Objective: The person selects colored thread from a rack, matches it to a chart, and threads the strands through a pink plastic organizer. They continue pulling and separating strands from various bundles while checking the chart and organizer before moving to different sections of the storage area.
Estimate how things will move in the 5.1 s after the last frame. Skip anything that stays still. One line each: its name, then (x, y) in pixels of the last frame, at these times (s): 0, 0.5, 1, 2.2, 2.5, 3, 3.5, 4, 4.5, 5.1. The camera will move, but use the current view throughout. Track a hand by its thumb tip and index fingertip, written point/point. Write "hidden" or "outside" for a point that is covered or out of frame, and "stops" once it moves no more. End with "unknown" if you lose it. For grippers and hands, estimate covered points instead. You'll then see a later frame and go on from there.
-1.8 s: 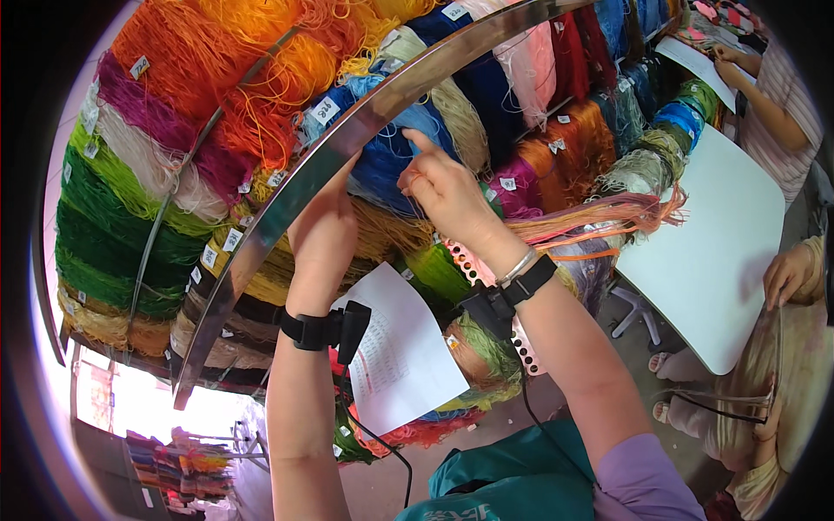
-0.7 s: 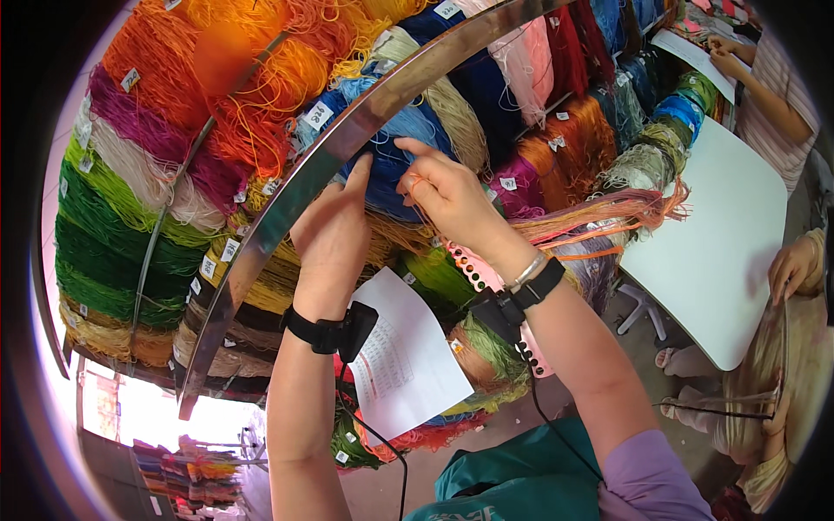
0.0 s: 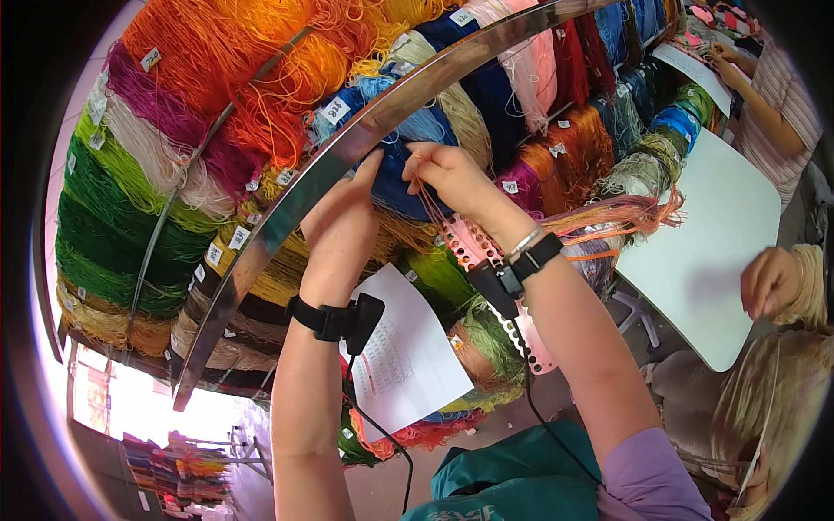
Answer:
long orange thread strands: (427, 198) (463, 174) (456, 201) (555, 417) (529, 444) (537, 416) (538, 497) (516, 460) outside outside
left hand: (354, 198)/(376, 153) (359, 183)/(381, 146) (356, 217)/(382, 163) (413, 324)/(417, 272) (391, 221)/(394, 160) (401, 200)/(401, 144) (302, 402)/(325, 365) (196, 449)/(192, 430) (415, 519)/(420, 504) outside
right hand: (415, 163)/(402, 166) (451, 129)/(438, 139) (446, 159)/(436, 168) (560, 419)/(531, 400) (556, 478)/(537, 480) (575, 476)/(555, 460) (675, 460)/(657, 466) (658, 436)/(647, 446) (620, 500)/(596, 514) (648, 511)/outside

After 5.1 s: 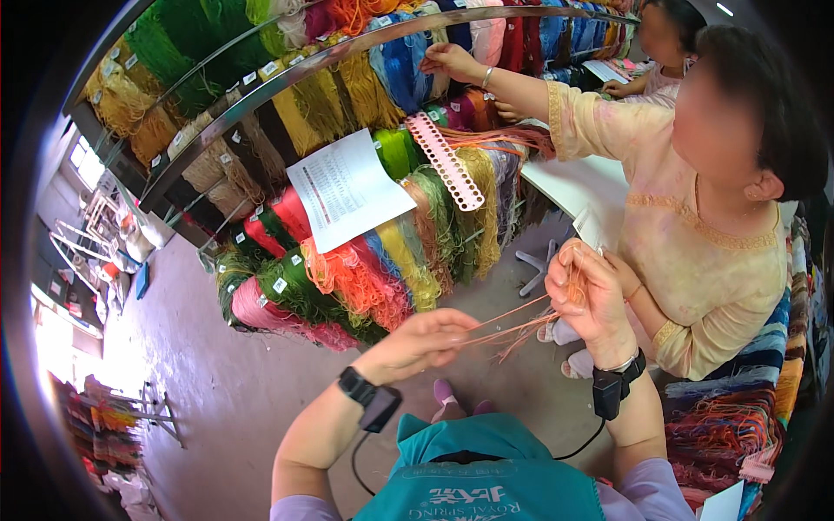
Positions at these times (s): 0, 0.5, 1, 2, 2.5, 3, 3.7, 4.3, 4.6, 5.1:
long orange thread strands: (524, 323) (423, 306) (439, 316) (503, 284) (547, 236) (495, 233) (444, 253) (408, 325) (427, 324) (493, 234)
left hand: (466, 337)/(477, 326) (253, 293)/(265, 269) (189, 349)/(188, 336) (363, 325)/(371, 324) (237, 484)/(239, 485) (421, 311)/(426, 301) (362, 254)/(376, 261) (423, 281)/(427, 304) (423, 271)/(430, 295) (391, 311)/(395, 325)
right hand: (579, 247)/(568, 259) (533, 253)/(523, 256) (525, 233)/(515, 238) (554, 178)/(537, 185) (569, 123)/(555, 125) (547, 113)/(526, 114) (533, 252)/(527, 262) (417, 315)/(392, 277) (427, 304)/(418, 303) (603, 163)/(583, 157)

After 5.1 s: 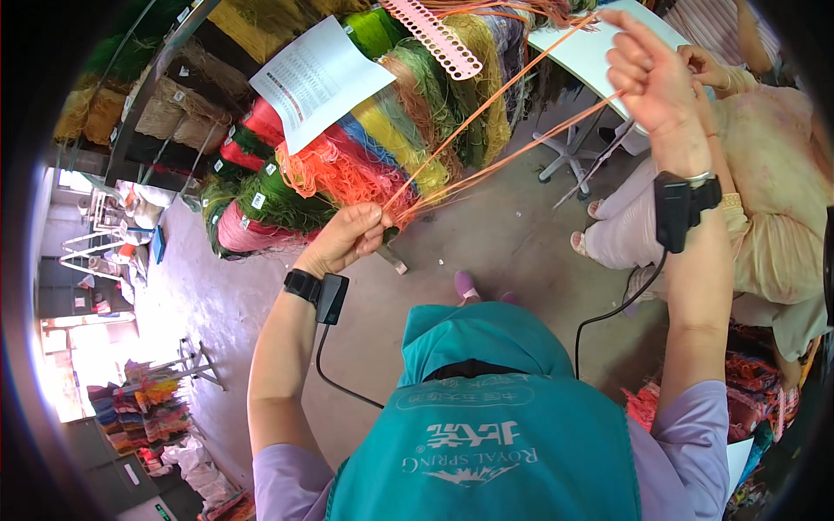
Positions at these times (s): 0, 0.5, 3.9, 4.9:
long orange thread strands: (489, 104) (467, 95) (508, 61) (492, 129)
left hand: (380, 210)/(387, 227) (359, 253)/(368, 259) (398, 235)/(398, 226) (453, 110)/(450, 113)

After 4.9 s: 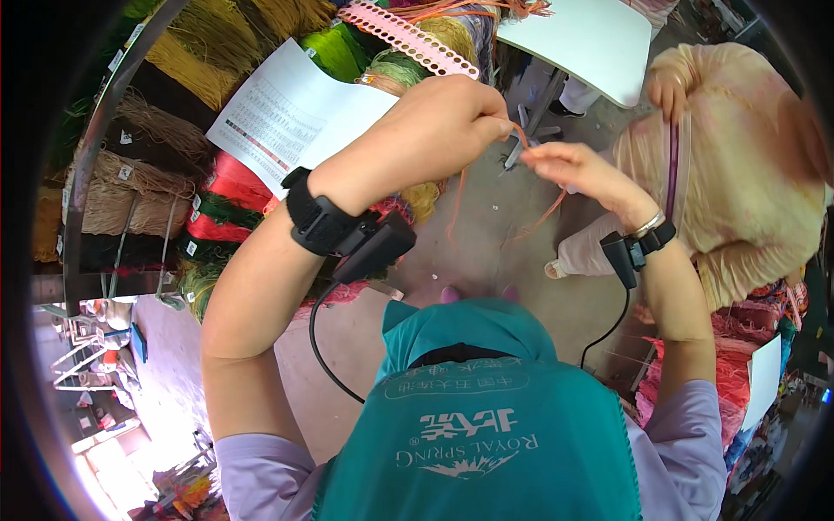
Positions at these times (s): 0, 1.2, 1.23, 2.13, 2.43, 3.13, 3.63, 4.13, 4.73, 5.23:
pink plastic thread organizer: (410, 36) (397, 20) (396, 23) (402, 34) (401, 34) (401, 34) (453, 2) outside outside (465, 4)
printed paper color chart: (294, 117) (294, 117) (294, 117) (294, 117) (294, 117) (294, 117) (294, 117) (294, 117) (311, 174) (312, 147)
long orange thread strands: (524, 141) (380, 27) (379, 31) (376, 49) (369, 50) (381, 34) outside (466, 59) (459, 19) (444, 23)
left hand: (503, 129)/(489, 132) (371, 51)/(373, 52) (371, 49)/(374, 51) (369, 54)/(375, 56) (355, 54)/(362, 54) (386, 37)/(382, 37) (424, 4)/(422, 13) (423, 130)/(442, 148) (267, 214)/(264, 227) (291, 169)/(287, 168)
right hand: (542, 164)/(533, 157) (386, 27)/(389, 30) (382, 26)/(384, 29) (381, 44)/(383, 44) (377, 51)/(384, 44) (377, 29)/(371, 27) outside outside outside (456, 1)/(456, 9)

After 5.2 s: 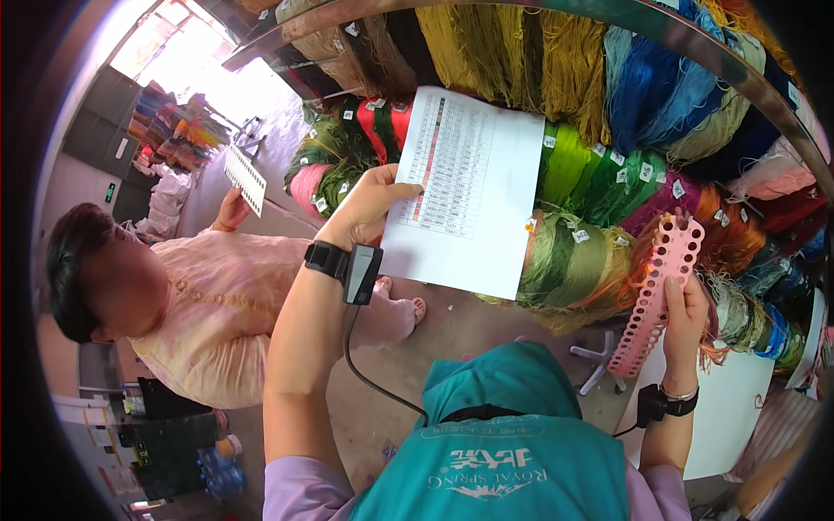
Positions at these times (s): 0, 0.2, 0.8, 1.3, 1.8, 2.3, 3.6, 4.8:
pink plastic thread organizer: (658, 297) (649, 294) (554, 341) (445, 430) (351, 442) (280, 450) (211, 461) outside
printed paper color chart: (464, 191) (457, 191) (386, 265) (292, 414) (275, 481) (248, 491) (214, 498) outside
left hand: (424, 190)/(429, 182) (417, 204)/(422, 189) (344, 318)/(352, 289) (290, 459)/(286, 436) (287, 499)/(283, 489) (261, 503)/(259, 497) (226, 508)/(226, 506) outside
right hand: (672, 280)/(663, 282) (663, 278)/(652, 273) (554, 313)/(551, 312) (420, 416)/(414, 409) (330, 439)/(335, 436) (272, 444)/(272, 445) (206, 467)/(208, 469) outside

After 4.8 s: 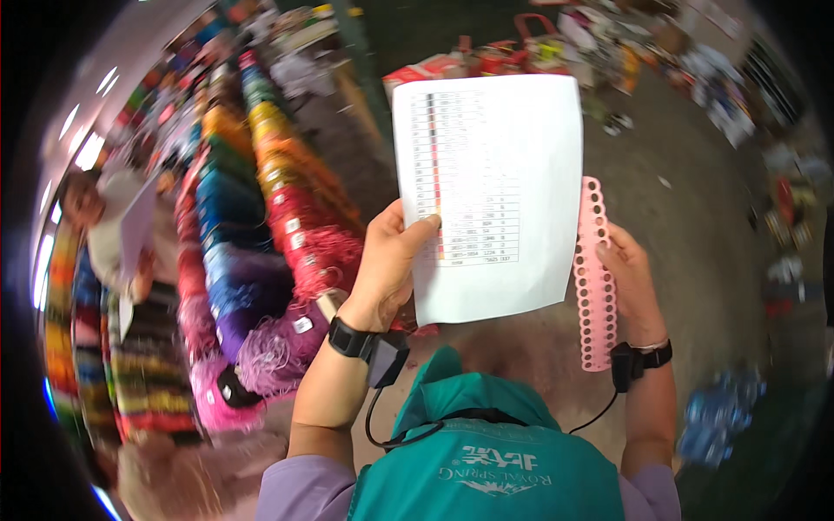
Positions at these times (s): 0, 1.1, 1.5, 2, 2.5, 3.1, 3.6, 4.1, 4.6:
pink plastic thread organizer: (594, 274) (249, 268) (240, 259) stops
printed paper color chart: (489, 195) (255, 305) (242, 279) (218, 235) stops
left hand: (436, 217)/(441, 201) (255, 351)/(243, 352) (227, 321)/(214, 324) (265, 159)/(259, 156) (286, 166)/(262, 153) stops
right hand: (599, 245)/(591, 224) (244, 266)/(236, 263) (300, 140)/(301, 140) (295, 151)/(296, 152) (295, 143)/(295, 143) (290, 155)/(292, 156) (291, 140)/(291, 138) (287, 144)/(287, 146) (291, 136)/(291, 138)

